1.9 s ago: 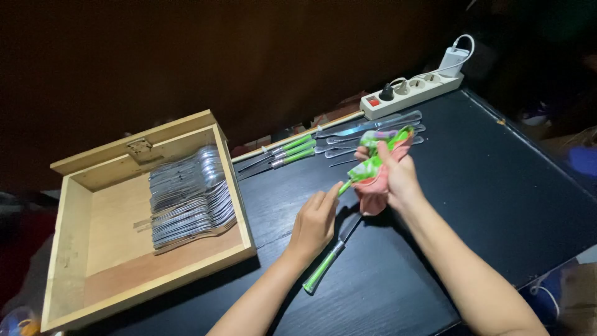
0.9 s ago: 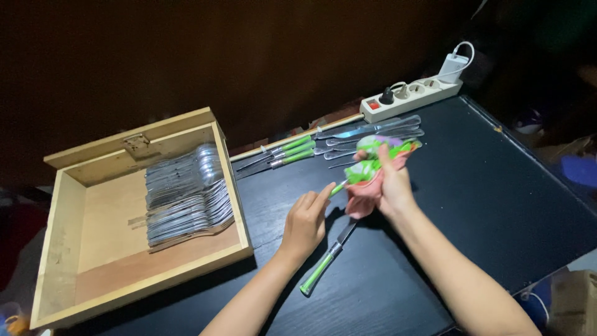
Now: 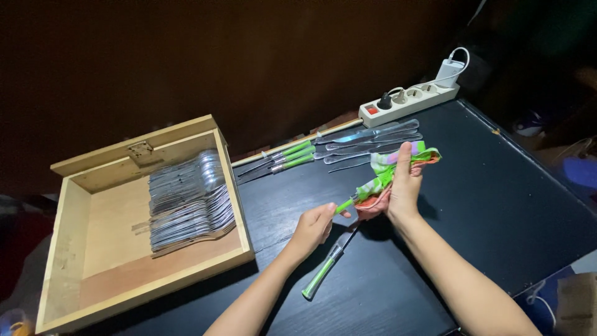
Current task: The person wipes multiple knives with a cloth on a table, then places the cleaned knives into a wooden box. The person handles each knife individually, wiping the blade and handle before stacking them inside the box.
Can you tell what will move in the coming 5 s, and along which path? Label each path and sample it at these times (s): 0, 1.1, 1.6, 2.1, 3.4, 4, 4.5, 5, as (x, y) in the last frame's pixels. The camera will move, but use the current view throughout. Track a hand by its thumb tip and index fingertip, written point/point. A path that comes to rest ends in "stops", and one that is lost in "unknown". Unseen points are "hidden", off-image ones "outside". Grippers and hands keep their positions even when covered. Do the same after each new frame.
pink and green cloth: (385, 177) (362, 193) (339, 218) (351, 261) (398, 198) (396, 200) (373, 173) (364, 172)
green-handled knife: (355, 199) (341, 178) (337, 182) (315, 200) (336, 251) stops
green-handled knife: (278, 168) (278, 168) (278, 168) (278, 168) (278, 168) (279, 178) (362, 183) (356, 187)
left hand: (331, 204)/(341, 221) (324, 200)/(338, 212) (317, 200)/(317, 178) (316, 196)/(339, 194) (334, 206)/(330, 197) (304, 172)/(307, 167) (362, 202)/(371, 192) (351, 207)/(348, 196)
right hand: (408, 152)/(403, 155) (399, 152)/(372, 160) (336, 193)/(335, 208) (319, 218)/(317, 226) (379, 188)/(382, 160) (381, 181)/(383, 170) (384, 157)/(363, 168) (373, 161)/(369, 156)

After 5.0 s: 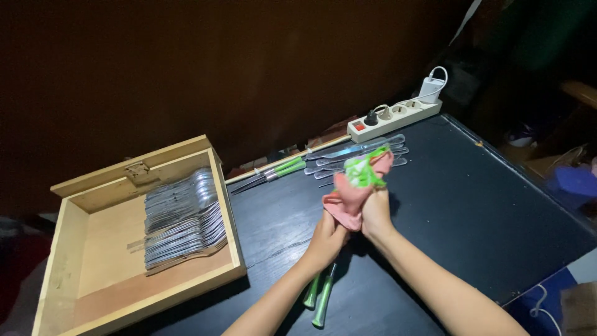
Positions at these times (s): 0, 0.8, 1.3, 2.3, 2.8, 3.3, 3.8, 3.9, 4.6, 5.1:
pink and green cloth: (356, 187) (371, 181) (375, 179) (346, 212) (363, 245) (347, 250) (348, 208) (350, 208) (355, 200) (366, 185)
green-handled knife: (343, 202) (335, 205) (340, 200) (354, 169) (313, 199) (325, 203) (311, 227) (314, 243) (312, 249) (312, 249)
green-handled knife: (271, 176) (271, 176) (271, 176) (271, 176) (271, 176) (271, 176) (271, 176) (271, 176) (290, 178) (339, 175)
left hand: (345, 222)/(341, 210) (331, 204)/(334, 206) (329, 202)/(334, 208) (322, 211)/(329, 194) (311, 185)/(341, 188) (325, 187)/(349, 194) (306, 192)/(305, 186) (324, 207)/(322, 202) (297, 177)/(297, 178) (329, 169)/(325, 162)
right hand: (365, 176)/(361, 171) (373, 152)/(369, 165) (380, 150)/(375, 162) (345, 180)/(345, 175) (338, 221)/(332, 219) (323, 221)/(334, 228) (333, 208)/(336, 199) (337, 206)/(340, 197) (344, 195)/(346, 190) (384, 167)/(365, 163)

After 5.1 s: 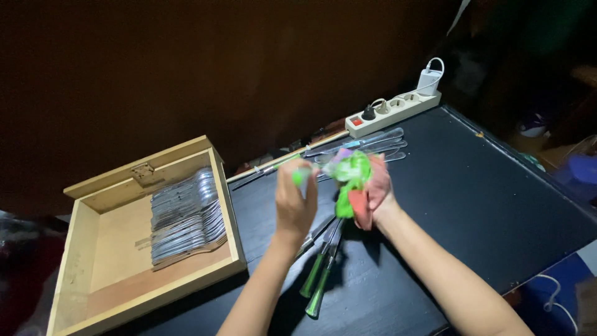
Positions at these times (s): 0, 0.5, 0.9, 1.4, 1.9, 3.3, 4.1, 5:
pink and green cloth: (357, 182) (376, 204) (383, 194) (364, 186) (386, 171) (373, 174) (379, 174) (375, 177)
green-handled knife: (315, 173) (362, 203) (366, 210) (349, 209) (361, 192) (348, 192) stops
left hand: (317, 168)/(312, 161) (351, 222)/(354, 208) (363, 225)/(360, 214) (352, 219)/(352, 212) (353, 217)/(356, 211) (345, 212)/(344, 206) stops
right hand: (375, 164)/(355, 160) (410, 155)/(382, 174) (421, 152)/(389, 169) (400, 148)/(360, 148) (393, 147)/(388, 148) (386, 148)/(379, 157) (392, 144)/(385, 157) (384, 151)/(377, 160)

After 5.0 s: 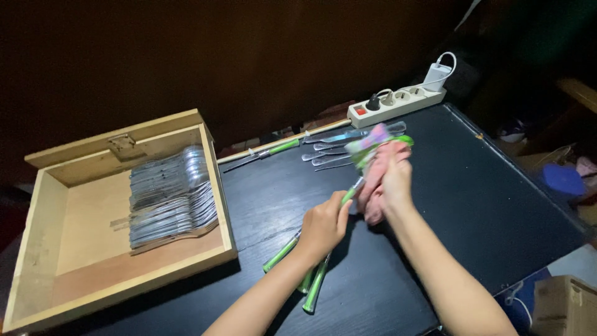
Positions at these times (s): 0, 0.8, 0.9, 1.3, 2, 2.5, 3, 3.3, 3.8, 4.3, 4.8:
pink and green cloth: (377, 168) (358, 199) (366, 192) (356, 193) (332, 228) (335, 231) (362, 198) (353, 194) (358, 204) (353, 183) (367, 172)
green-handled knife: (358, 184) (383, 155) (389, 139) (316, 176) (311, 180) (263, 175) (317, 221) (325, 268) stops
green-handled knife: (263, 153) (263, 153) (263, 153) (263, 153) (263, 153) (263, 153) (263, 153) (263, 153) (292, 167) (395, 197) (344, 182)
left hand: (349, 204)/(347, 197) (346, 200)/(341, 203) (345, 186)/(340, 174) (307, 155)/(327, 154) (299, 154)/(322, 156) (229, 146)/(251, 145) (326, 203)/(326, 209) (306, 163)/(304, 160) (284, 157)/(287, 158) (343, 192)/(339, 186) (329, 194)/(323, 195)
right hand: (390, 142)/(381, 151) (372, 150)/(362, 166) (387, 144)/(365, 167) (386, 148)/(349, 178) (322, 206)/(331, 202) (323, 198)/(333, 221) (344, 168)/(361, 187) (330, 189)/(343, 184) (330, 210)/(339, 208) (360, 156)/(347, 154) (374, 143)/(374, 153)

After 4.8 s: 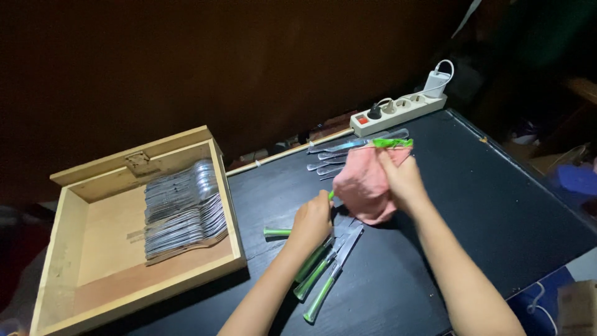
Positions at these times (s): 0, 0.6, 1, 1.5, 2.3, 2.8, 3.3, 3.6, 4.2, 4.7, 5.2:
pink and green cloth: (368, 182) (394, 164) (366, 175) (374, 168) (370, 171) (389, 160) (344, 197) (332, 238) (335, 224) (356, 218) (410, 196)
green-handled knife: (336, 192) (344, 178) (343, 190) (340, 190) (345, 189) (345, 188) (355, 164) (306, 194) (302, 190) (270, 177) (138, 259)
left hand: (331, 205)/(326, 205) (333, 201)/(332, 199) (333, 207)/(334, 202) (332, 206)/(332, 202) (333, 207)/(335, 202) (330, 208)/(329, 203) (333, 205)/(334, 206) (312, 183)/(329, 177) (300, 171)/(328, 174) (277, 160)/(312, 167) (190, 228)/(183, 232)
right hand: (372, 154)/(373, 162) (402, 148)/(398, 139) (370, 153)/(371, 161) (376, 152)/(380, 152) (375, 157)/(373, 163) (396, 156)/(393, 153) (353, 185)/(339, 183) (318, 213)/(326, 225) (324, 213)/(347, 219) (337, 203)/(345, 212) (352, 211)/(350, 192)

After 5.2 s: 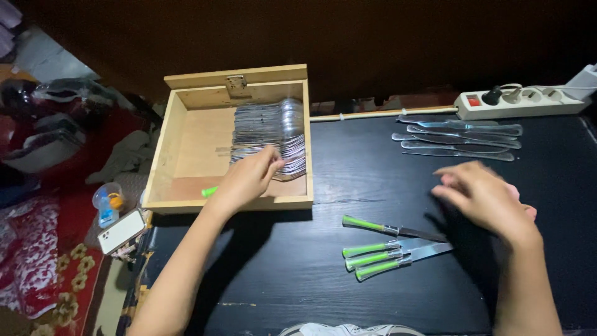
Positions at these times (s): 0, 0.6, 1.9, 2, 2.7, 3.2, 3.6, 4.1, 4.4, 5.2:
pink and green cloth: (521, 203) (479, 205) stops
green-handled knife: (394, 254) (394, 254) (394, 254) (394, 254) (394, 254) (394, 254) (394, 254) (394, 254) (384, 262) (291, 191)
green-handled knife: (391, 231) (386, 222) (248, 187) (249, 188) (254, 190) (252, 195) stops
green-handled knife: (392, 245) (392, 245) (392, 245) (392, 245) (388, 243) (348, 203) (254, 177) (253, 187) (254, 187) (217, 181)
green-handled knife: (244, 179) (249, 193) (250, 196) (250, 196) (250, 196) (250, 196) (250, 196) (250, 196) (250, 196) hidden
left hand: (281, 163)/(273, 163) (285, 184)/(282, 198) (239, 192)/(245, 188) (241, 193)/(247, 190) (249, 175)/(253, 175) (308, 215)/(311, 193) (237, 188)/(245, 176) (240, 193)/(250, 183) (243, 192)/(252, 181) (268, 199)/(281, 187)
right hand: (438, 195)/(441, 176) (392, 229)/(393, 223) (393, 226)/(391, 212) (393, 227)/(390, 214) (398, 248)/(399, 241) (365, 202)/(368, 203) (381, 199)/(373, 186) (388, 256)/(382, 242) (386, 264)/(384, 251) (302, 197)/(296, 176)

